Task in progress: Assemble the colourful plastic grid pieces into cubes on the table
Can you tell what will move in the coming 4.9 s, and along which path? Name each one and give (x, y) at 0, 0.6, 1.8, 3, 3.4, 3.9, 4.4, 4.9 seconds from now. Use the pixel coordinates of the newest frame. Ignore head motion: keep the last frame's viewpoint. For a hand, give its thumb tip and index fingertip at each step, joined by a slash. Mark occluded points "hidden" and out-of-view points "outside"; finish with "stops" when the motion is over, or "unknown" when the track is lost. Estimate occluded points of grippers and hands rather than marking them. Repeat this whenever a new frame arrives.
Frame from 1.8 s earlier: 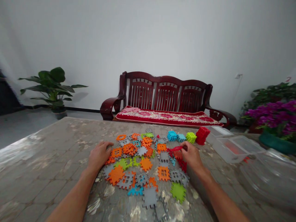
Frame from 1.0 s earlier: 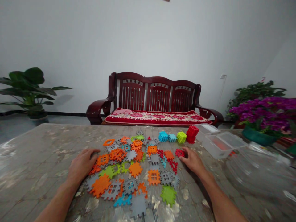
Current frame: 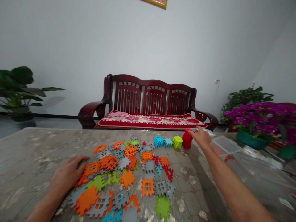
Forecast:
pile of colourful grid pieces: (123, 176) (123, 176) (128, 175) (125, 171) (123, 169) (120, 174) (119, 170) (116, 167)
left hand: (84, 161)/(88, 159) (91, 159)/(97, 153) (130, 182)/(131, 179) (145, 175)/(149, 160) (131, 163)/(140, 151) (161, 217)/(162, 186) (145, 185)/(147, 180) (118, 190)/(123, 174)
right hand: (189, 130)/(195, 127) (166, 161)/(165, 156) (169, 163)/(166, 159) (151, 156)/(148, 155) (140, 152)/(136, 151) (159, 158)/(156, 157) (158, 161)/(154, 160) (152, 173)/(149, 166)

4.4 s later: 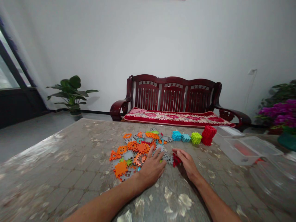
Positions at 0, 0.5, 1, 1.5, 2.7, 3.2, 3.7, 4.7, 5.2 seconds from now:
light blue open-centre grid piece: hidden hidden hidden hidden hidden (160, 137) (177, 148) (183, 141) (186, 133)
left hand: (164, 169)/(166, 165) (143, 168)/(146, 157) (131, 143)/(133, 137) (112, 142)/(115, 141) (120, 142)/(123, 144) (119, 143)/(122, 143) stops
right hand: (176, 151)/(172, 150) (170, 160)/(167, 155) (169, 160)/(166, 156) (170, 158)/(166, 156) (167, 144)/(161, 141) (163, 139)/(161, 138) (185, 150)/(181, 145) (184, 146)/(188, 139) (187, 136)/(192, 130)

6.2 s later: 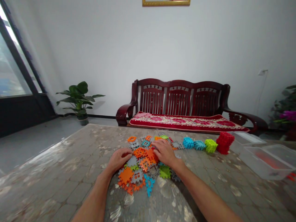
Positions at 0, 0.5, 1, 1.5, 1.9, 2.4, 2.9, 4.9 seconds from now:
right hand: (155, 151)/(151, 146) (161, 155)/(162, 158) (166, 151)/(161, 150) (166, 162)/(157, 155) (175, 159)/(165, 150) (171, 168)/(170, 165) (174, 162)/(173, 163) (176, 149)/(180, 152)

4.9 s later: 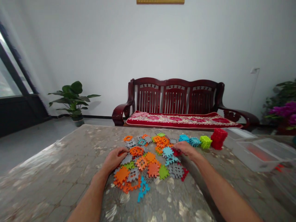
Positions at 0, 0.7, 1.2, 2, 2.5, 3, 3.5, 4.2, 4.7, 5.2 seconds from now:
light blue solid grid piece: (168, 152) (167, 150) (174, 151) (173, 149) (171, 149) (170, 149) (189, 149) (190, 146) (196, 138) (194, 139)
right hand: (172, 146)/(175, 149) (168, 154)/(168, 147) (190, 147)/(187, 143) (174, 153)/(175, 145) (175, 152)/(174, 144) (172, 153)/(171, 142) (189, 152)/(192, 145) (193, 150)/(195, 142) (197, 141)/(200, 135) (194, 142)/(193, 138)

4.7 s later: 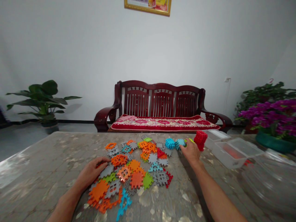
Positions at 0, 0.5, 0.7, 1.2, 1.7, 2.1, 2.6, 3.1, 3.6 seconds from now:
light blue window grid piece: hidden (126, 149) (126, 149) (126, 149) (130, 152) (147, 151) (176, 159) (175, 158) (181, 141)
right hand: (182, 145)/(185, 139) (179, 145)/(178, 141) (164, 152)/(159, 150) (131, 150)/(125, 150) (134, 155)/(132, 155) (151, 146)/(148, 149) (182, 157)/(179, 152) (179, 163)/(177, 154) (182, 143)/(184, 139)

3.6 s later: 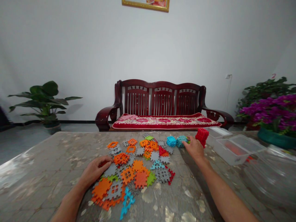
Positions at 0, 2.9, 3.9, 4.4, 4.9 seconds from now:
pile of colourful grid pieces: (133, 170) (143, 169) (142, 181) stops
left hand: (113, 162)/(112, 163) (154, 142)/(154, 140) (129, 161)/(128, 164) (111, 170)/(109, 161) (127, 159)/(129, 147)
right hand: (184, 141)/(186, 137) (175, 155)/(171, 156) stops

